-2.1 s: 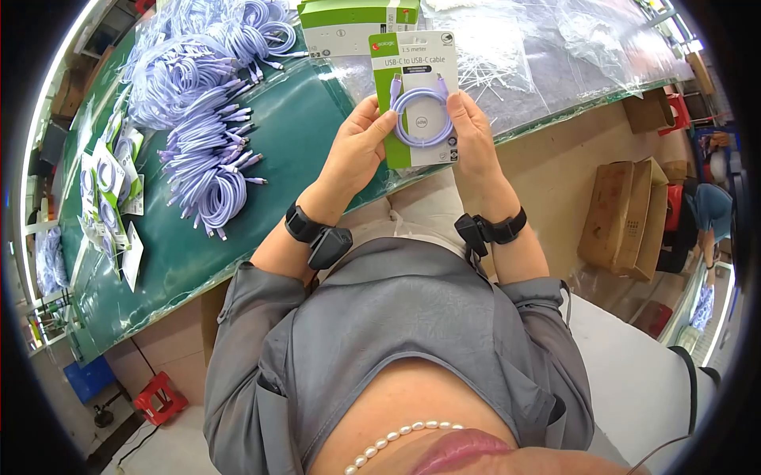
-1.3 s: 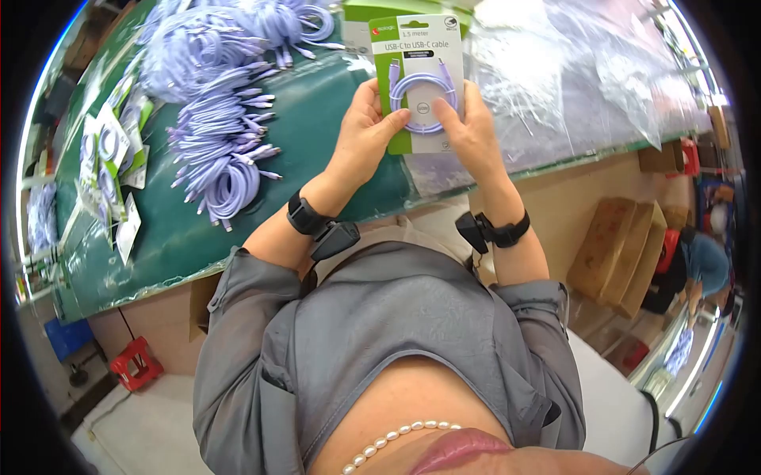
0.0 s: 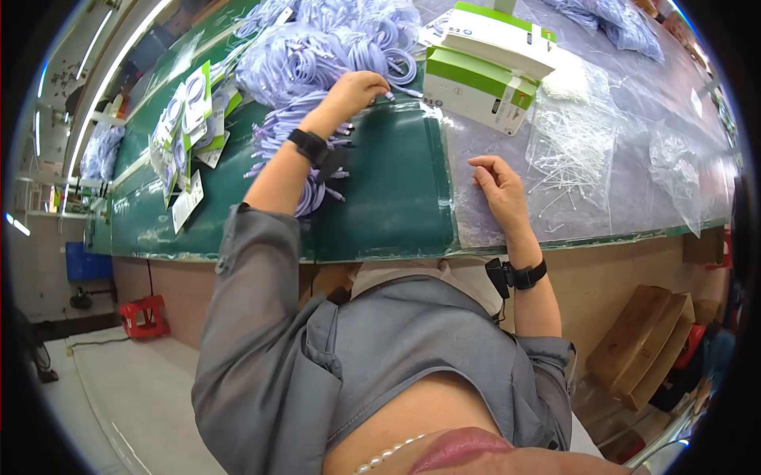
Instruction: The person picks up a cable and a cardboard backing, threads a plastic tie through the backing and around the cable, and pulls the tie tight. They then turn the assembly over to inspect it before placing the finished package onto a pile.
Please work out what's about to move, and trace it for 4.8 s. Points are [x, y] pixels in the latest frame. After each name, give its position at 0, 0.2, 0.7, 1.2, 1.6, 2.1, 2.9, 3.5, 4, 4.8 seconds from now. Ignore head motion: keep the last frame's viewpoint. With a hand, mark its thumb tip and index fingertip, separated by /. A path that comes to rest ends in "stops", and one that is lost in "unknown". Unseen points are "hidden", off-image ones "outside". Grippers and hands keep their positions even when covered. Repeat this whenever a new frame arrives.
row of coiled purple cables: [289, 140] [289, 140] [298, 158] [367, 121] [366, 116] [351, 117] [361, 125] stops
coiled purple cable: hidden hidden hidden hidden hidden [393, 127] [475, 108] [504, 110] [503, 120] [513, 129]
green and white cardboard backing: [476, 95] [476, 95] [476, 95] [476, 95] [476, 95] [471, 96] [487, 112] [500, 106] [498, 115] [506, 123]
left hand: [383, 89]/[380, 86] [332, 107]/[331, 103] [303, 223]/[269, 174] [410, 163]/[382, 114] [426, 159]/[432, 132] [389, 146]/[396, 129] [473, 84]/[473, 82] [460, 159]/[445, 153] [484, 124]/[504, 131] [499, 138]/[511, 141]
right hand: [477, 169]/[471, 163] [473, 174]/[467, 168] [469, 173]/[464, 166] [472, 176]/[466, 168] [472, 175]/[466, 167] [500, 84]/[509, 72] [500, 97]/[512, 90] [527, 102]/[536, 101] [531, 121]/[540, 119] [538, 131]/[543, 129]

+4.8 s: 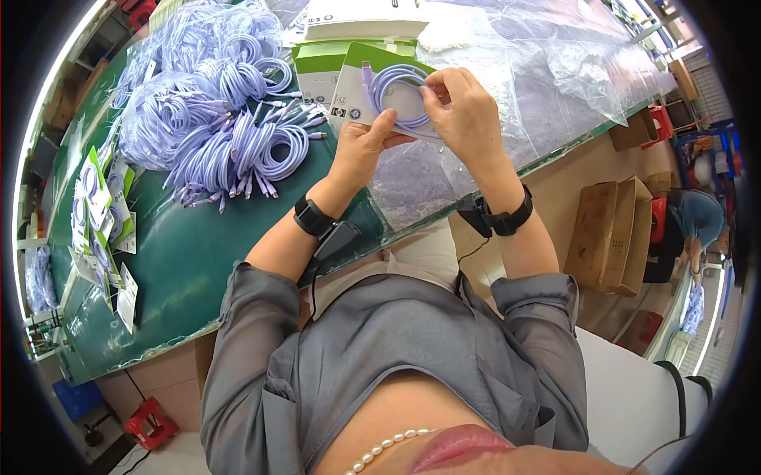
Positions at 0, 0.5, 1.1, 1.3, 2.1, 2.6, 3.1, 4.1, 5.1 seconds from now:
coiled purple cable: [402, 96] [400, 109] [399, 118] [395, 116] [396, 115] [395, 119] [424, 147] [409, 138] [422, 157]
green and white cardboard backing: [392, 93] [395, 104] [406, 105] [404, 103] [400, 105] [393, 109] [415, 141] stops
left hand: [389, 110]/[404, 109] [392, 113]/[405, 112] [394, 119]/[411, 128] [392, 113]/[408, 118] [391, 115]/[407, 117] [390, 115]/[404, 122] [414, 140]/[421, 153] [397, 129]/[409, 136] [413, 144]/[421, 155]
right hand: [428, 89]/[433, 84] [418, 107]/[410, 112] [418, 113]/[409, 122] [414, 115]/[409, 121] [428, 117]/[424, 112] [432, 104]/[430, 99] [416, 101]/[411, 97] [423, 134]/[413, 137] [421, 120]/[410, 127]

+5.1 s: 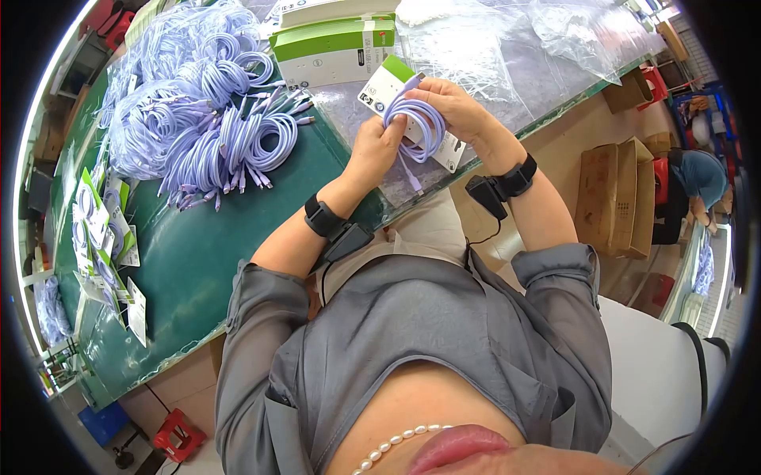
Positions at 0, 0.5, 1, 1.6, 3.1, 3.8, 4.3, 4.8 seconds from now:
coiled purple cable: [414, 128] [393, 115] [423, 97] [425, 117] [416, 148] [436, 169] [459, 287] [456, 170]
green and white cardboard backing: [411, 112] [411, 112] [430, 85] [426, 128] [463, 138] stops
left hand: [403, 116]/[413, 127] [382, 100]/[394, 107] [379, 92]/[408, 94] [397, 101]/[419, 98] [400, 100]/[405, 115] [447, 203]/[435, 166] [443, 272]/[446, 278] [450, 114]/[462, 139]
right hand: [408, 90]/[398, 99] [397, 84]/[394, 62] [427, 74]/[425, 65] [425, 93]/[423, 84] [416, 190]/[436, 180] [451, 183]/[458, 179] [480, 282]/[474, 308] [491, 159]/[472, 185]

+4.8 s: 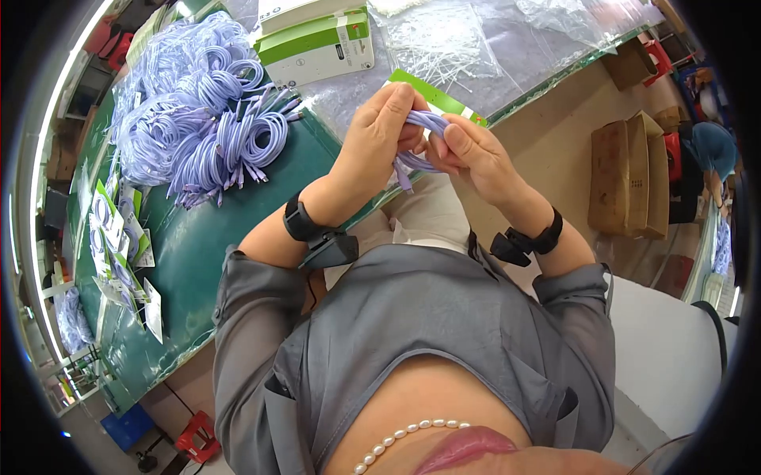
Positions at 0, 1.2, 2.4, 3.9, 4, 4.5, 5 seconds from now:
coiled purple cable: [422, 140] [418, 122] [393, 88] hidden hidden [350, 23] outside
green and white cardboard backing: [435, 102] [392, 129] [398, 94] hidden hidden [374, 25] outside
thin white plastic tie: hidden hidden hidden hidden [444, 89] [462, 85] [392, 38]
left hand: [407, 87]/[426, 110] [360, 162]/[371, 121] [393, 113]/[387, 85] unknown
right hand: [453, 124]/[443, 155] [427, 155]/[405, 126] [410, 117]/[405, 106] [450, 83]/[455, 79] [452, 86]/[460, 86] [467, 100]/[472, 98] [437, 52]/[430, 40]

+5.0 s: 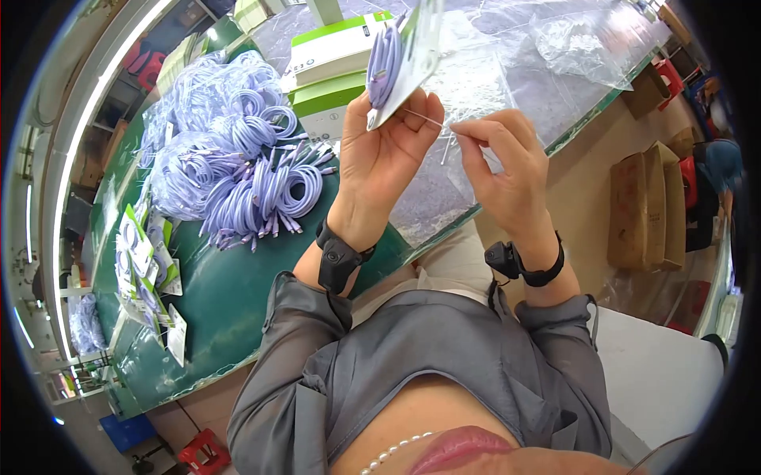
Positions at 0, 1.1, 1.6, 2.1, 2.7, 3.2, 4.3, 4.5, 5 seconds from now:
coiled purple cable: [383, 65] hidden hidden hidden [415, 76] [431, 91] [473, 114] [454, 113] [526, 190]
green and white cardboard backing: [407, 57] [359, 55] [362, 54] [361, 55] [459, 75] [457, 100] [457, 119] [444, 112] [485, 163]
thin white plastic tie: [428, 119] [406, 124] [408, 122] [407, 125] hidden hidden hidden hidden hidden
left hand: [363, 89]/[394, 72] [340, 97]/[372, 69] [345, 100]/[373, 71] [344, 100]/[369, 71] [400, 100]/[424, 87] [430, 112]/[437, 97] [452, 151]/[444, 128] [446, 148]/[440, 128] [465, 184]/[467, 147]
right hand: [469, 133]/[464, 123] [450, 143]/[449, 131] [449, 142]/[448, 131] [451, 144]/[448, 131] [450, 133]/[451, 120] [476, 142]/[477, 118] [481, 155]/[478, 138] [462, 157]/[459, 150] [460, 163]/[462, 134]

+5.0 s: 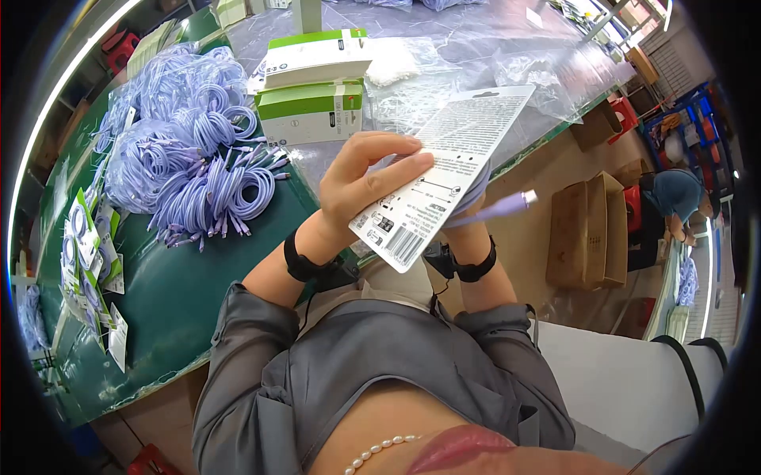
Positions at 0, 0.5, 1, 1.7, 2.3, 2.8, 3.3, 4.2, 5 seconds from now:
coiled purple cable: [478, 197] [484, 210] [504, 284] [513, 281] [520, 291] [448, 167] [423, 137] [419, 132] [437, 152]
green and white cardboard backing: [442, 172] [443, 183] [454, 212] [459, 216] [468, 226] [429, 157] [414, 131] [406, 126] [424, 140]
left hand: [422, 191]/[430, 156] [416, 199]/[426, 169] [421, 229]/[406, 171] [425, 235]/[426, 191] [428, 238]/[447, 215] [422, 186]/[422, 157] [409, 156]/[406, 132] [407, 152]/[400, 129] [414, 172]/[409, 150]
right hand: [415, 174]/[421, 148] [411, 167]/[418, 142] [429, 193]/[401, 155] [404, 203]/[397, 166] [441, 181]/[432, 153] [443, 204]/[436, 177] [444, 162]/[451, 161] [441, 169]/[441, 157] [444, 171]/[453, 169]

